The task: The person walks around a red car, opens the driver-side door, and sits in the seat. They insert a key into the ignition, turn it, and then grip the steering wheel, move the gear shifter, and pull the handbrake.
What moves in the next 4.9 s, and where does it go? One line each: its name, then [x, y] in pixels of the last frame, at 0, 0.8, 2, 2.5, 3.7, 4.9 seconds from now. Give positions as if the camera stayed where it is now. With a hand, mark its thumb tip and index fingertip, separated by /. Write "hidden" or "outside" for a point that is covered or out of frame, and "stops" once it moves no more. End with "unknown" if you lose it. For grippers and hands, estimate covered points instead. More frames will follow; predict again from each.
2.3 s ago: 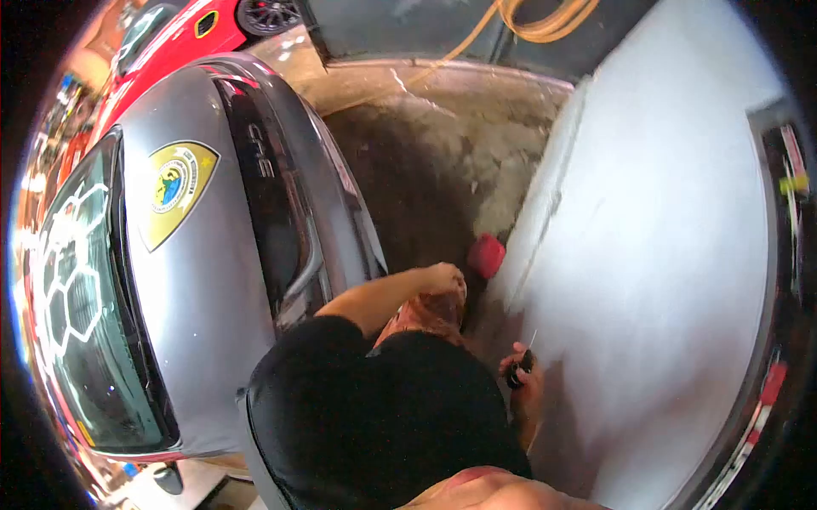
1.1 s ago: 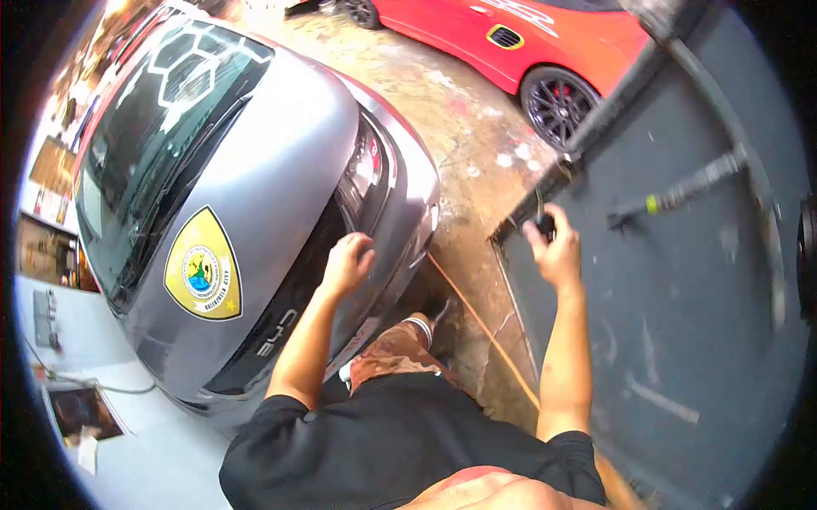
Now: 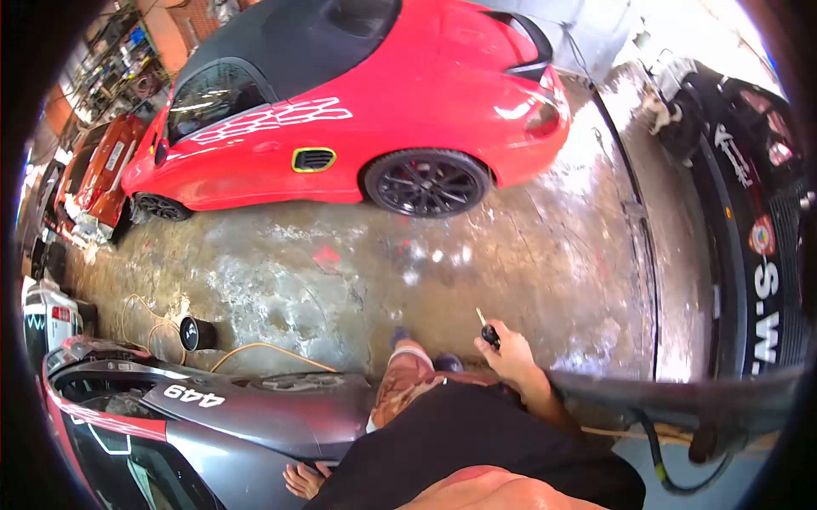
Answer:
car key with black fob: [489, 334] [444, 228] hidden hidden hidden [579, 53]
left hand: [310, 460]/[294, 463] [277, 270]/[271, 274] [512, 94]/[511, 92] [546, 56]/[532, 51] [531, 35]/[523, 47] [525, 23]/[523, 23]
right hand: [479, 342]/[489, 327] [433, 229]/[442, 241] [539, 260]/[528, 267] [567, 290]/[555, 292] [643, 127]/[644, 132] [576, 52]/[578, 55]

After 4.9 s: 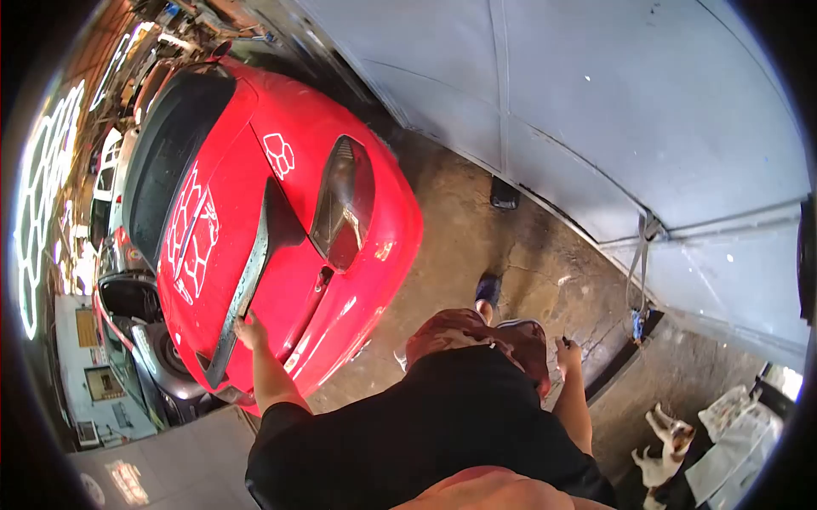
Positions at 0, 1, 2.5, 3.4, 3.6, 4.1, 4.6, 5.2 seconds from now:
car key with black fob: [566, 342] hidden [264, 472] [202, 417] [201, 397] [198, 363] [165, 325] [160, 318]
left hand: [251, 307]/[236, 313] [430, 430]/[425, 428] [355, 501]/[360, 504] [239, 449]/[244, 449] [219, 436]/[224, 438] [188, 398]/[193, 394] [173, 365]/[174, 361] [162, 267]/[166, 270]
right hand: [558, 337]/[560, 342] [576, 258]/[584, 268] [267, 474]/[265, 471] [202, 421]/[205, 415] [200, 402]/[204, 396] [196, 364]/[201, 363] [162, 326]/[167, 323] [158, 319]/[162, 315]

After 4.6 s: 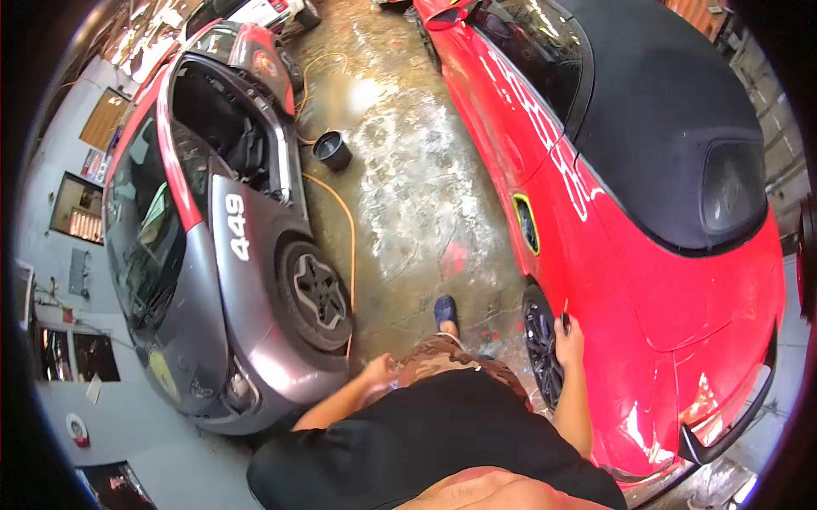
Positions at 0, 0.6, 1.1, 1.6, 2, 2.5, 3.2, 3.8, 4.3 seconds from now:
car key with black fob: [566, 321] [549, 290] [539, 251] [520, 183] [503, 141] [506, 71] [495, 31] [475, 44] [475, 57]
red convertible driver's door: [492, 92] [492, 92] [500, 121] [438, 119] [413, 120] [389, 106] [398, 113] [409, 88] [418, 87]
left hand: [397, 373]/[393, 360] [510, 149]/[511, 162] [511, 150]/[507, 157] [407, 153]/[405, 164] [340, 164]/[341, 170] [308, 129]/[306, 135] [329, 161]/[333, 169] [432, 81]/[429, 81] [439, 89]/[432, 85]
right hand: [557, 318]/[564, 317] [540, 287]/[552, 283] [531, 247]/[544, 246] [511, 182]/[524, 185] [497, 141]/[506, 142] [502, 72]/[506, 74] [491, 33]/[496, 33] [475, 47]/[475, 49] [479, 59]/[475, 59]

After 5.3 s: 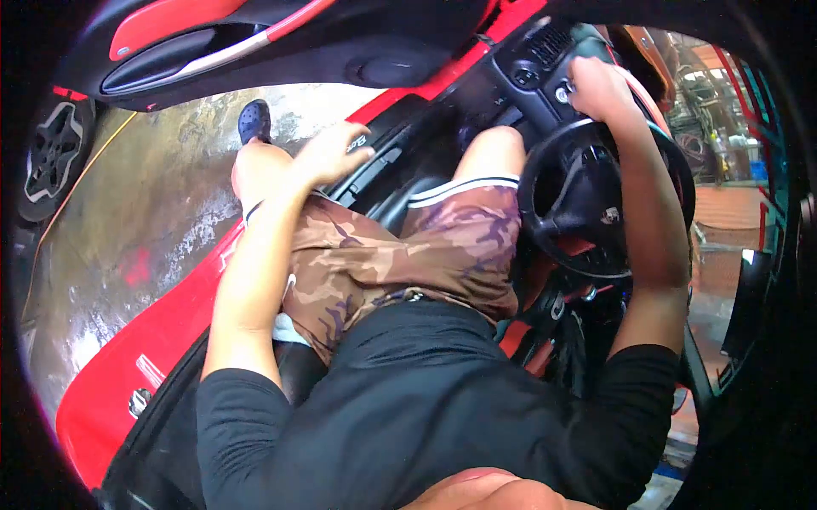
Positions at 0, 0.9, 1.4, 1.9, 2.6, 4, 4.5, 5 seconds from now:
car key with black fob: [568, 87] hidden hidden [550, 99] [550, 93] [576, 99] [571, 97] hidden
left hand: [369, 155]/[365, 131] [354, 155]/[349, 145] [355, 157]/[350, 147] [343, 151]/[338, 140] [427, 140]/[420, 132] [595, 85]/[573, 98] stops
right hand: [582, 92]/[581, 80] [565, 106]/[570, 102] [569, 109]/[573, 108] [562, 98]/[566, 96] [440, 256]/[446, 241] [561, 338]/[562, 338] stops

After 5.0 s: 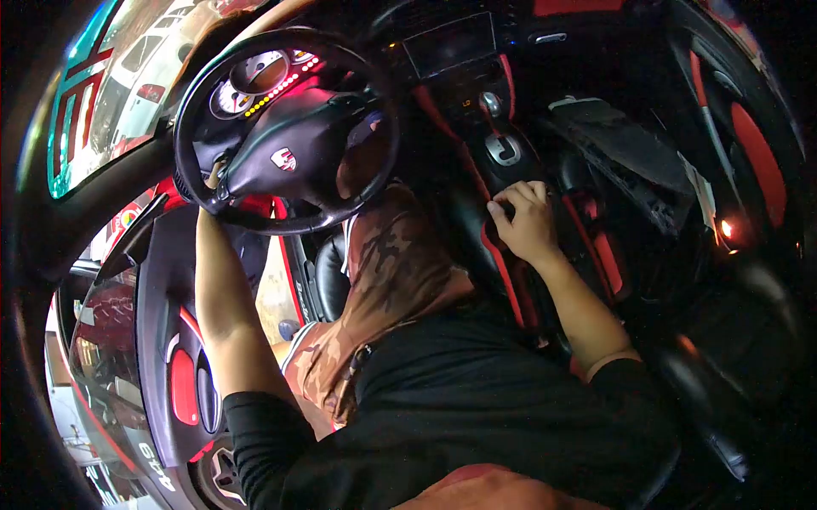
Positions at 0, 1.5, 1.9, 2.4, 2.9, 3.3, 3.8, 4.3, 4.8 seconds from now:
left hand: [208, 143]/[228, 146] [329, 300]/[319, 299] stops

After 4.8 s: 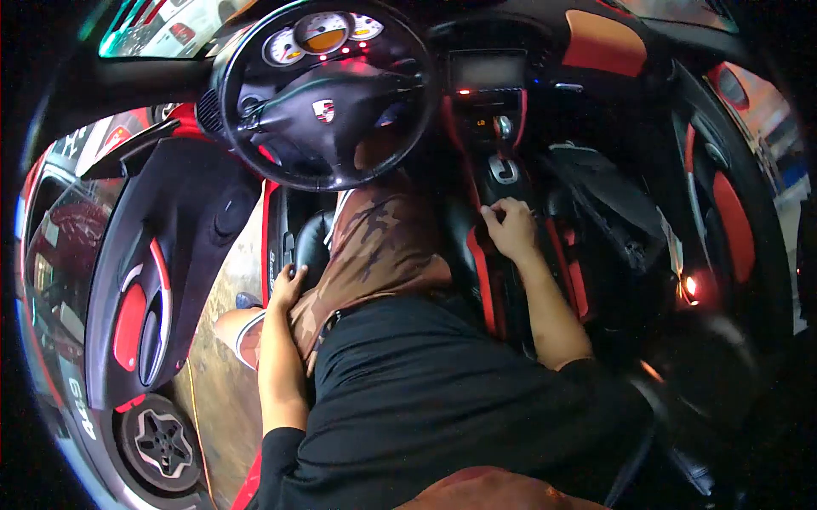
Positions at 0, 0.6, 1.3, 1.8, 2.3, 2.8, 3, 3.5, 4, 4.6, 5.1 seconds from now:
left hand: [306, 267]/[293, 264] [301, 267]/[291, 263] [302, 266]/[292, 264] [305, 268]/[291, 265] [305, 268]/[290, 266] [306, 267]/[292, 266] [305, 268]/[291, 266] [178, 199]/[109, 170] [224, 313]/[77, 319] [187, 297]/[66, 293] [115, 142]/[58, 124]
right hand: [485, 210]/[493, 211] [486, 211]/[495, 219] [485, 210]/[496, 219] [484, 209]/[496, 217] [483, 211]/[494, 216] [482, 211]/[494, 217] [482, 209]/[495, 215] [483, 211]/[494, 215] [482, 211]/[493, 217] [481, 214]/[492, 214] [293, 82]/[292, 64]

